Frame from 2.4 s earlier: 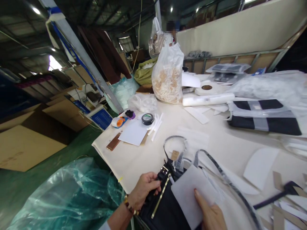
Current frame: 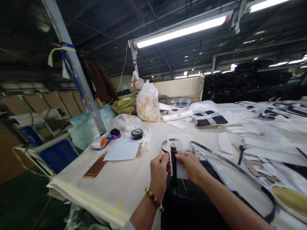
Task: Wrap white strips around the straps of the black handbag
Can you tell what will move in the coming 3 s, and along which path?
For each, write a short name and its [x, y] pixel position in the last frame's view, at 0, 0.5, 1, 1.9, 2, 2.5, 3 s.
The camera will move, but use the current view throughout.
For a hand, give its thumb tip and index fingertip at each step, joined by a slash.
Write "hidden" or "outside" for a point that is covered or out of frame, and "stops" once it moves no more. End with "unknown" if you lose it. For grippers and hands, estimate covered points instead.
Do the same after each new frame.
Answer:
black handbag: [192, 204] [188, 196] [191, 189] [189, 189] [189, 190] [196, 183] [200, 183]
left hand: [169, 154]/[173, 161] [179, 157]/[177, 161] [182, 158]/[180, 160] [178, 151]/[179, 153] [177, 151]/[178, 154] [180, 153]/[180, 155] [182, 157]/[182, 156]

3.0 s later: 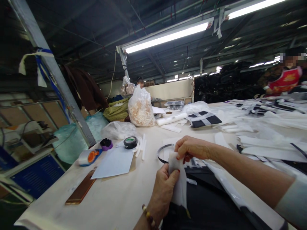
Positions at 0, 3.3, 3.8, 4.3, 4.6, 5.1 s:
black handbag: [204, 204] hidden hidden hidden [205, 205] [194, 203]

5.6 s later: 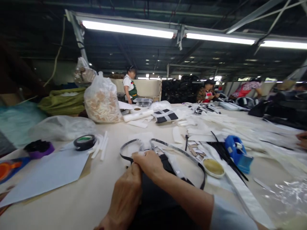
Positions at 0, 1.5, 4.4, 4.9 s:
white foam wrapping sheet: [139, 155] [130, 172] hidden hidden
black handbag: [161, 198] [151, 190] hidden hidden
left hand: [134, 176]/[140, 172] [130, 157]/[134, 163] unknown
right hand: [134, 158]/[141, 161] [136, 158]/[134, 159] unknown

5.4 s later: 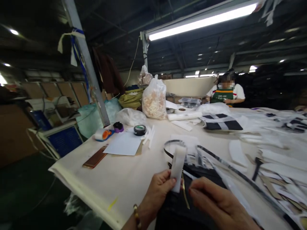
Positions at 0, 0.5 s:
white foam wrapping sheet: [177, 168] [178, 161]
left hand: [181, 180]/[184, 177] [172, 179]/[164, 158]
right hand: [183, 188]/[185, 200] [171, 172]/[178, 184]

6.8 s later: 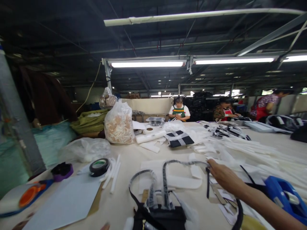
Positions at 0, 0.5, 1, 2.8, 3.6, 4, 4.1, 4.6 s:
black handbag: [159, 220] outside outside [178, 223] [175, 218] hidden hidden hidden
long plastic-covered black strap: [201, 164] [213, 150] [218, 148] [232, 162] [285, 139] outside outside [278, 133]
right hand: [212, 167]/[207, 168] [244, 160]/[235, 161] [274, 151]/[262, 147] outside outside outside outside outside

